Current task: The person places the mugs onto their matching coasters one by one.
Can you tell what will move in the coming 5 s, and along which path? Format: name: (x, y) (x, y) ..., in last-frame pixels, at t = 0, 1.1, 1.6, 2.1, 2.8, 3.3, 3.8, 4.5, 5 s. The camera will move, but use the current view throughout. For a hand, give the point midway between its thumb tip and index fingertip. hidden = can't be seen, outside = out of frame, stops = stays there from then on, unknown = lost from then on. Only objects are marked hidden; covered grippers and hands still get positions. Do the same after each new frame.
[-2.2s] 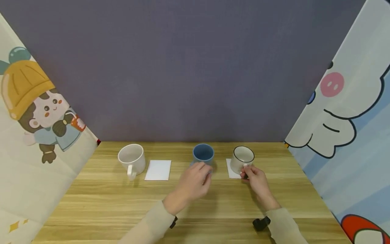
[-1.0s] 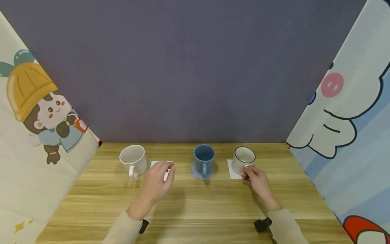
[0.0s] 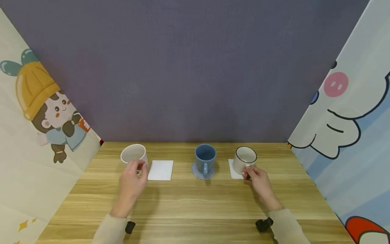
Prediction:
left hand: (145, 166) (131, 169) stops
right hand: (248, 170) (248, 170) (248, 170) (250, 170) (255, 171) (243, 169) (231, 170) (214, 169) (201, 169)

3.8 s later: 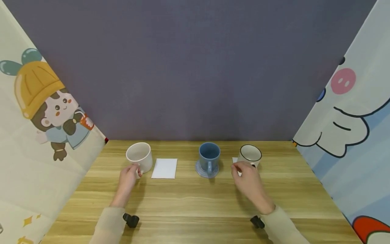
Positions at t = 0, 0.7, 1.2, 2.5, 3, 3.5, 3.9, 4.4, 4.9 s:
right hand: (235, 168) (217, 167) (204, 167) (186, 158) (182, 157) (178, 158) (176, 158) (174, 161) (175, 166)

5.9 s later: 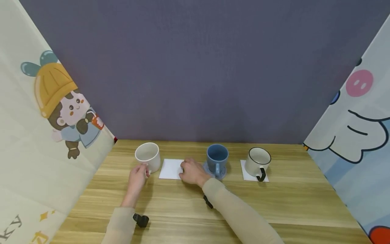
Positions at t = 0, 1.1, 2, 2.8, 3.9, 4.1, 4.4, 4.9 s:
large plain white mug: (148, 158) (148, 158) (153, 154) (155, 153) (165, 153) (167, 153) (170, 155) (174, 154)
left hand: (147, 169) (147, 169) (152, 165) (154, 163) (164, 163) (165, 164) (168, 165) (173, 165)

